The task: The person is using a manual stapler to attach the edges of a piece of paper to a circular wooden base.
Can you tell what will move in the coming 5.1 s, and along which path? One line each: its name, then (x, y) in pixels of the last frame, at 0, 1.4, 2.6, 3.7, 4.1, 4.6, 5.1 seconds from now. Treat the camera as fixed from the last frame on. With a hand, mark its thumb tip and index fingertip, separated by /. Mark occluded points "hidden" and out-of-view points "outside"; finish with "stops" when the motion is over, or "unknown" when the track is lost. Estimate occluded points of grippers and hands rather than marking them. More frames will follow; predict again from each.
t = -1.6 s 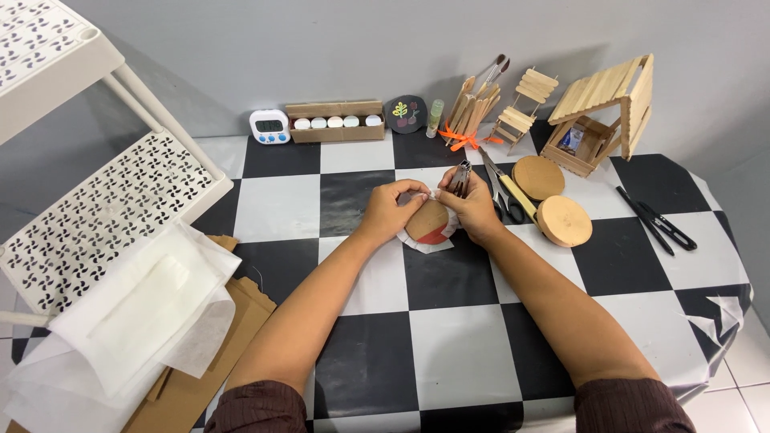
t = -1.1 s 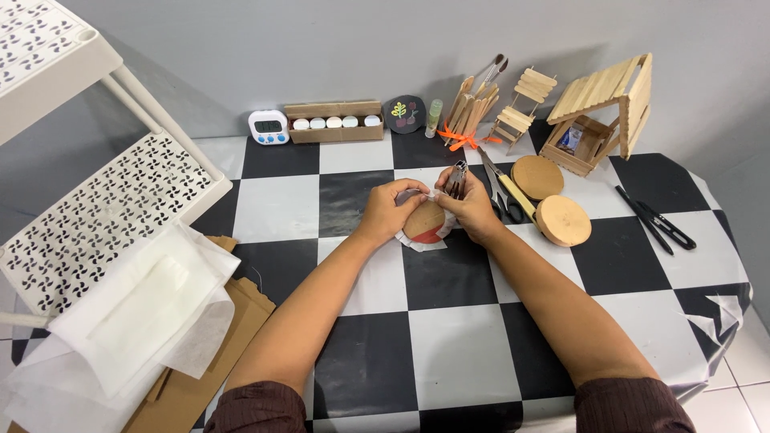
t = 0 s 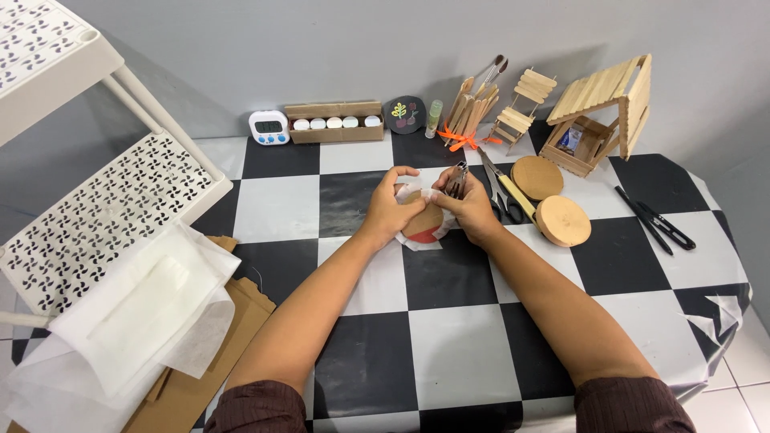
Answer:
round brown base wrapped in white paper: (421, 219) (414, 199) (420, 204) (424, 205) (426, 206) (426, 206) (417, 201)
metal stapler with orange end: (456, 183) (464, 172) (456, 171) (459, 170) (459, 170) (459, 171) (467, 166)
left hand: (428, 202)/(419, 176) (427, 195)/(410, 170) (440, 202)/(424, 180) (441, 204)/(427, 184) (441, 205)/(428, 189) (443, 204)/(431, 190) (431, 196)/(420, 183)
right hand: (428, 196)/(437, 184) (454, 172)/(453, 161) (448, 170)/(442, 168) (449, 168)/(441, 171) (450, 168)/(442, 171) (448, 172)/(442, 174) (455, 169)/(460, 150)

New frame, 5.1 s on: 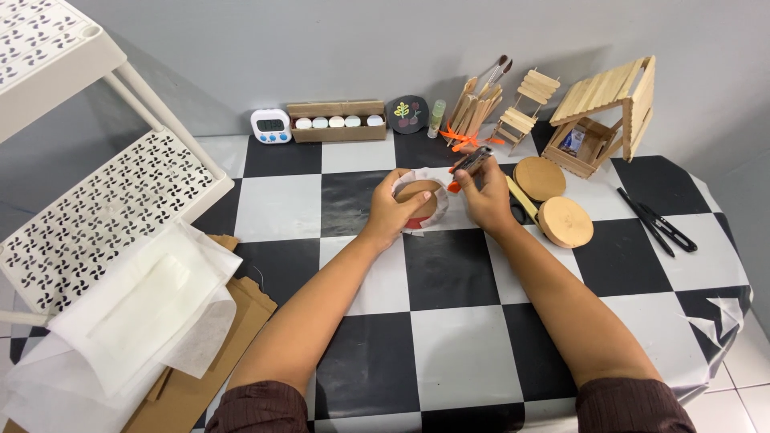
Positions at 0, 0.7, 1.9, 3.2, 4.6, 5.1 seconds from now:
metal stapler with orange end: (469, 166) (478, 164) (453, 182) (449, 186) (457, 176) (452, 172)
left hand: (433, 196)/(422, 183) (431, 198)/(423, 175) (435, 197)/(433, 183) (427, 198)/(413, 170) stops
right hand: (457, 169)/(462, 150) (464, 177)/(463, 172) (438, 188)/(442, 190) (438, 194)/(440, 195) (456, 173)/(451, 157) (443, 192)/(449, 157)

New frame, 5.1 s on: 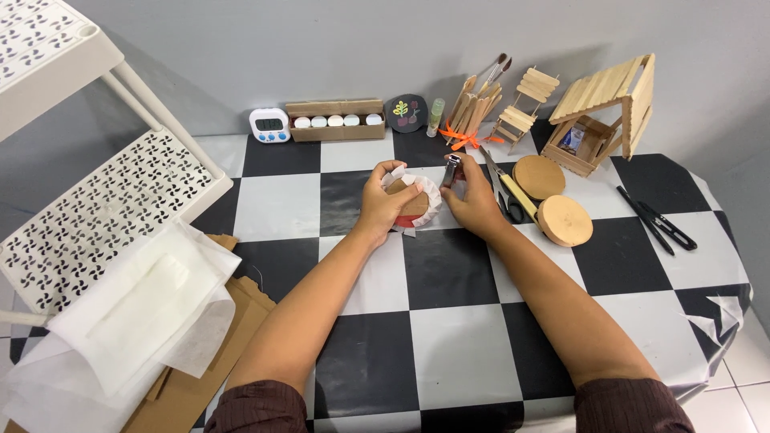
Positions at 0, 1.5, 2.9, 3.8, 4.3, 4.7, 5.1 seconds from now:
left hand: (424, 192)/(407, 168) (437, 198)/(418, 176) (442, 199)/(435, 181) (431, 196)/(421, 178) (428, 192)/(420, 178) (411, 179)/(410, 170) (412, 182)/(411, 170)
right hand: (442, 191)/(448, 156) (438, 180)/(451, 142) (437, 185)/(453, 157) (445, 186)/(442, 172) (446, 174)/(442, 169) (438, 186)/(434, 175) (438, 186)/(435, 178)

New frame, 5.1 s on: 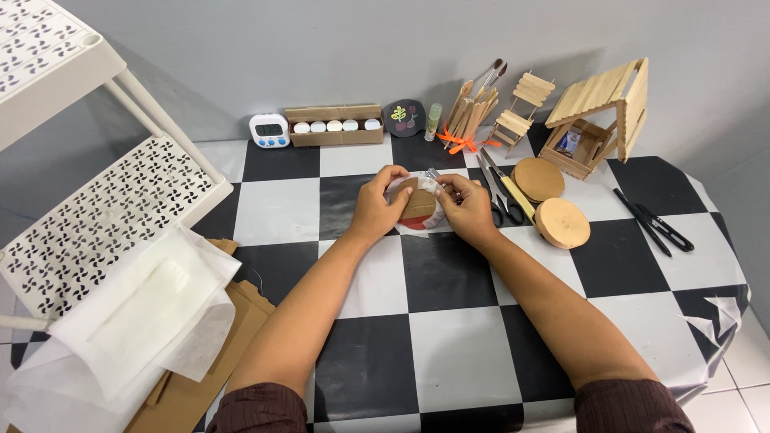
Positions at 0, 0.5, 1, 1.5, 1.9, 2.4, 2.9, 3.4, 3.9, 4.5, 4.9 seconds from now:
round brown base wrapped in white paper: (416, 204) (416, 211) (420, 213) (421, 222) (421, 216) (423, 217) (424, 217) (424, 216) (424, 217) (417, 212) (413, 204)
left hand: (411, 188)/(410, 176) (413, 187)/(415, 186) (416, 190)/(417, 190) (424, 203)/(422, 185) (415, 191)/(414, 183) (419, 196)/(423, 191) (419, 198)/(423, 196) (420, 200)/(423, 193) (428, 203)/(419, 181) (429, 199)/(424, 192) (429, 194)/(422, 183)
right hand: (437, 191)/(434, 183) (436, 196)/(434, 188) (440, 193)/(435, 186) (427, 196)/(428, 197) (432, 193)/(432, 193) (432, 193)/(432, 193) (434, 193)/(433, 191) (432, 194)/(434, 190) (429, 195)/(431, 192) (424, 195)/(427, 198) (425, 188)/(424, 192)

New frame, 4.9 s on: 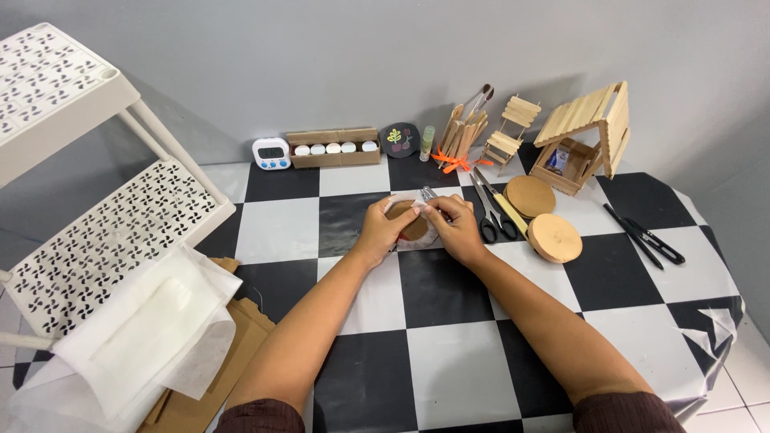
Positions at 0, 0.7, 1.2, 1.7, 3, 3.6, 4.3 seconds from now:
metal stapler with orange end: (431, 196) (441, 200) (448, 190) (453, 186) (447, 189) stops
left hand: (426, 212)/(420, 202) (415, 201)/(407, 193) (420, 204)/(411, 193) (433, 215)/(425, 204) (436, 216)/(425, 213) (435, 217)/(425, 214) (441, 222)/(432, 207)
right hand: (422, 207)/(422, 211) (440, 210)/(447, 200) (437, 203)/(449, 191) (455, 183)/(447, 178) (442, 192)/(439, 183) (442, 191)/(441, 183) (439, 197)/(437, 188)

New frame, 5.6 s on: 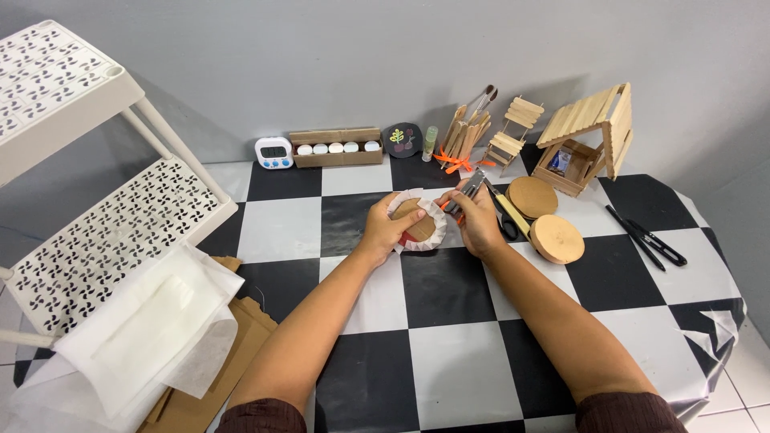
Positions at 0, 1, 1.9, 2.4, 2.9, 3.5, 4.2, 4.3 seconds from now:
round brown base wrapped in white paper: (416, 223) (420, 230) (424, 234) (425, 232) (424, 240) (421, 237) stops
metal stapler with orange end: (464, 195) (452, 201) (454, 202) (453, 201) (448, 201) stops
right hand: (452, 189)/(458, 184) (425, 209)/(429, 209) (429, 211)/(433, 210) (428, 208)/(432, 207) (428, 209)/(427, 208) (425, 214)/(428, 213) (420, 216)/(423, 217) (420, 217)/(422, 217)

